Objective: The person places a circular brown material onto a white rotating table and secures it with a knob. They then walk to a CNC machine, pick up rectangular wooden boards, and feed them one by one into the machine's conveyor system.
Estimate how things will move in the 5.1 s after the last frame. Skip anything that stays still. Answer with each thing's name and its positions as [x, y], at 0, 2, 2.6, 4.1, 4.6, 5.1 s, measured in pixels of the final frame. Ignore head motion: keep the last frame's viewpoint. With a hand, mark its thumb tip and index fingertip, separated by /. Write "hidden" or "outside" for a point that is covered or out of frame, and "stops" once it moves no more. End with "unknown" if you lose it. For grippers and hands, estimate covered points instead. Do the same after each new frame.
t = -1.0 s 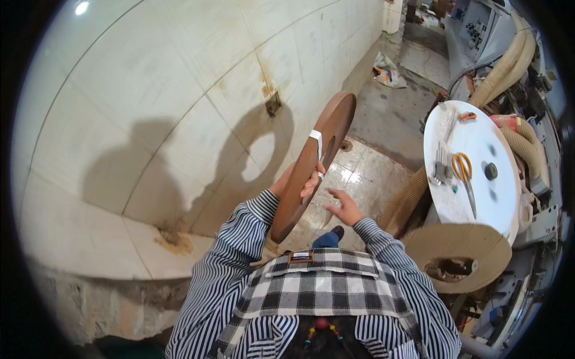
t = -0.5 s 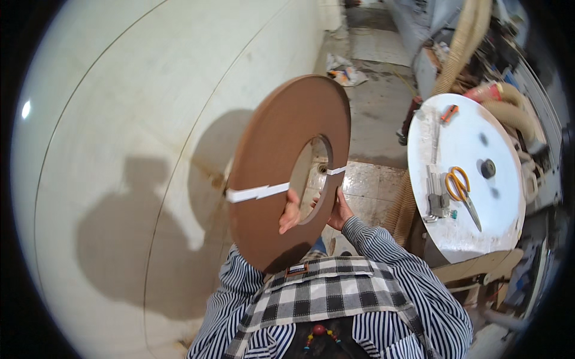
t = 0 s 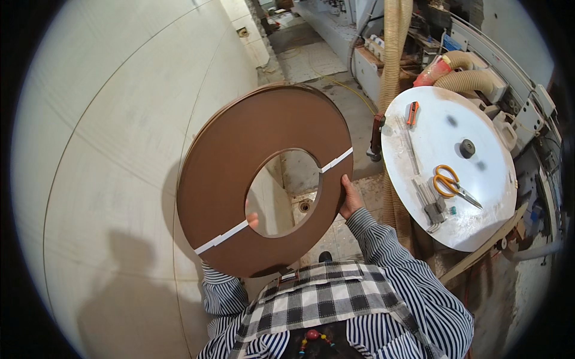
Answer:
brown edge banding roll: [274, 187] [373, 104] [418, 111] [471, 147] stops
orange-handled scissors: [456, 187] [456, 187] [456, 187] [472, 214] [501, 196] [503, 170]
white binding strap: [222, 238] [325, 118] [370, 101] [447, 158] [449, 153] [449, 153]
white binding strap: [337, 161] [403, 86] [462, 115] [492, 141] stops
left hand: [216, 211]/[233, 198] [295, 120]/[308, 120] [358, 91]/[362, 95] [440, 151]/[442, 155] [430, 146]/[433, 149] [443, 126]/[442, 110]
right hand: [345, 174]/[334, 174] [443, 115]/[429, 120] [476, 146]/[470, 141] [468, 222]/[484, 220] [493, 198]/[504, 202] [499, 178]/[510, 180]

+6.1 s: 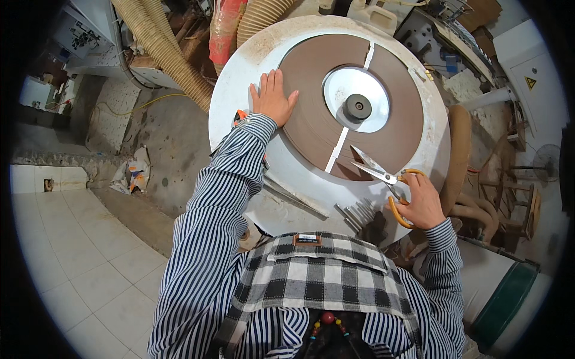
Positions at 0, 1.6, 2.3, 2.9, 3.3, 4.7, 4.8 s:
orange-handled scissors: [389, 180] [432, 177] stops
white binding strap: [337, 150] [378, 67] [208, 36] hidden hidden hidden hidden
white binding strap: [369, 56] [368, 55] [210, 0] hidden hidden hidden hidden
left hand: [294, 94]/[276, 72] [363, 56]/[359, 58] [182, 7]/[186, 0] [324, 117]/[332, 108] [339, 128]/[337, 125] [334, 117]/[328, 110] [335, 124]/[330, 117]
right hand: [395, 201]/[406, 177] [355, 156]/[364, 136] [362, 158]/[369, 138] [335, 130]/[339, 128] [356, 135]/[358, 137] [366, 136]/[366, 137] [355, 132]/[355, 134]

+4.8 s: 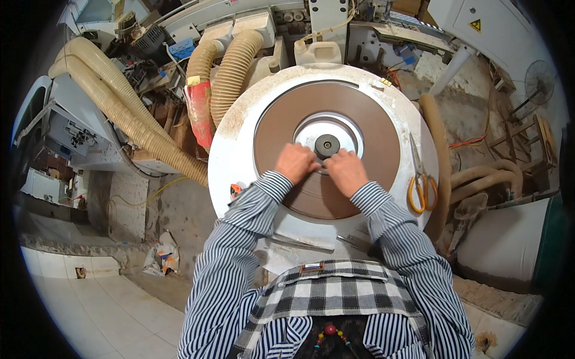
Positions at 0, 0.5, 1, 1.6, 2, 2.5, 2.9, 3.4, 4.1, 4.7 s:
teal binder clip: [411, 219] [411, 219] [411, 219] [411, 219] [411, 219] [411, 219] [411, 219] [411, 219] [370, 168] [334, 164]
left hand: [314, 166]/[308, 163] [311, 160]/[303, 158] [312, 164]/[304, 161] [324, 170]/[315, 166] [317, 163]/[309, 160] [319, 163]/[311, 158] [331, 166]/[325, 164] [333, 170]/[331, 166] stops
right hand: [332, 168]/[334, 169] [339, 164]/[340, 164] [342, 164]/[343, 166] [333, 169]/[334, 170] [348, 163]/[350, 165] [341, 165]/[342, 166] [381, 161]/[379, 152] [414, 232]/[419, 224] [381, 164]/[374, 157] [343, 164]/[345, 159]

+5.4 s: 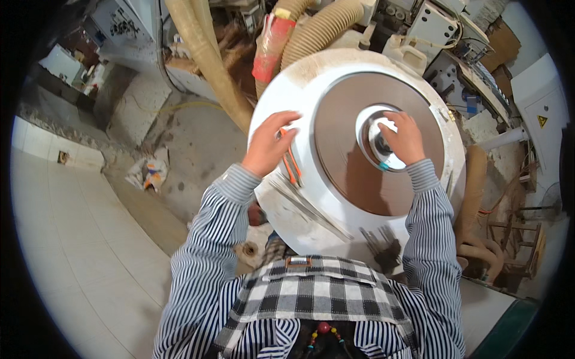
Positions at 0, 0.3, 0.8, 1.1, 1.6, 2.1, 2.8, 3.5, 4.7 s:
brown edge banding roll: [382, 141] [413, 141] [412, 130] [394, 115] [353, 40] outside [339, 35] [307, 21] [313, 33]
left hand: [295, 132]/[297, 117] [223, 146]/[224, 138] [176, 144]/[179, 140] [169, 94]/[172, 91] [182, 51]/[184, 50] [242, 2]/outside [186, 38]/[189, 35] [229, 13]/[231, 15] outside
right hand: [383, 127]/[388, 116] [358, 100]/[372, 94] [336, 57]/[338, 54] [295, 26]/[295, 23] [263, 36]/[264, 38] [244, 15]/[245, 15] outside outside outside

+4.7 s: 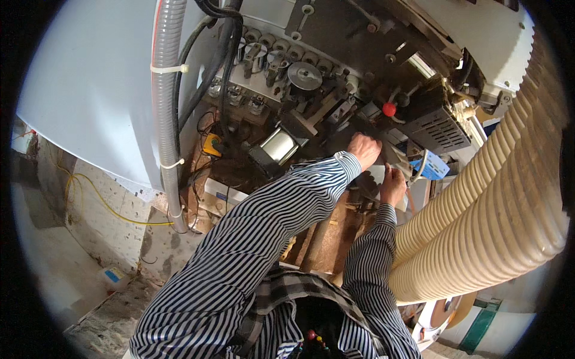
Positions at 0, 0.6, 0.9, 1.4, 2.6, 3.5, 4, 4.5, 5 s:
brown edge banding roll: [446, 310] [440, 313] [439, 316] [441, 316] [444, 286] stops
left hand: [371, 151]/[376, 139] [347, 186]/[358, 169] [294, 222]/[300, 206] [270, 223]/[274, 211] [322, 325]/[329, 321] [413, 320]/[416, 317] [418, 338]/[421, 334] [402, 334]/[399, 332] [370, 349]/[366, 349]
right hand: [388, 167]/[390, 173] [374, 156]/[378, 151] [375, 158]/[378, 154] [380, 158]/[381, 157] [331, 338]/[332, 335] [386, 358]/[385, 356] [428, 352]/[428, 352] outside [417, 323]/[415, 322]

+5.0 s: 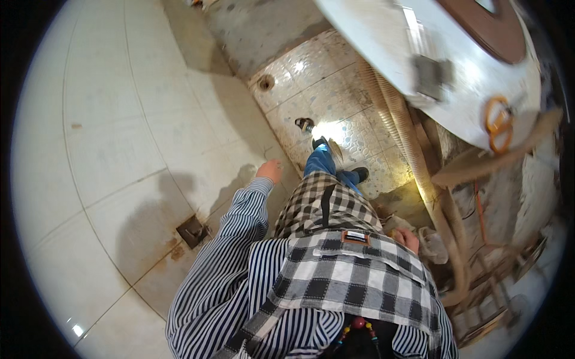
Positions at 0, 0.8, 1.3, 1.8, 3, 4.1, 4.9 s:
headlamp with red strap: [310, 128] [318, 130] [297, 130] [283, 127] [229, 112] [230, 82] hidden
left hand: [283, 171]/[280, 165] [316, 128]/[308, 129] [270, 129]/[288, 121] [237, 118]/[264, 108] [111, 48]/[111, 37] [231, 87]/[238, 79] [452, 156]/[452, 146]
right hand: [399, 234]/[398, 230] [370, 167]/[369, 165] [306, 133]/[308, 134] [262, 125]/[261, 129] [204, 112]/[220, 99] [237, 186]/[238, 167] [462, 240]/[459, 233]

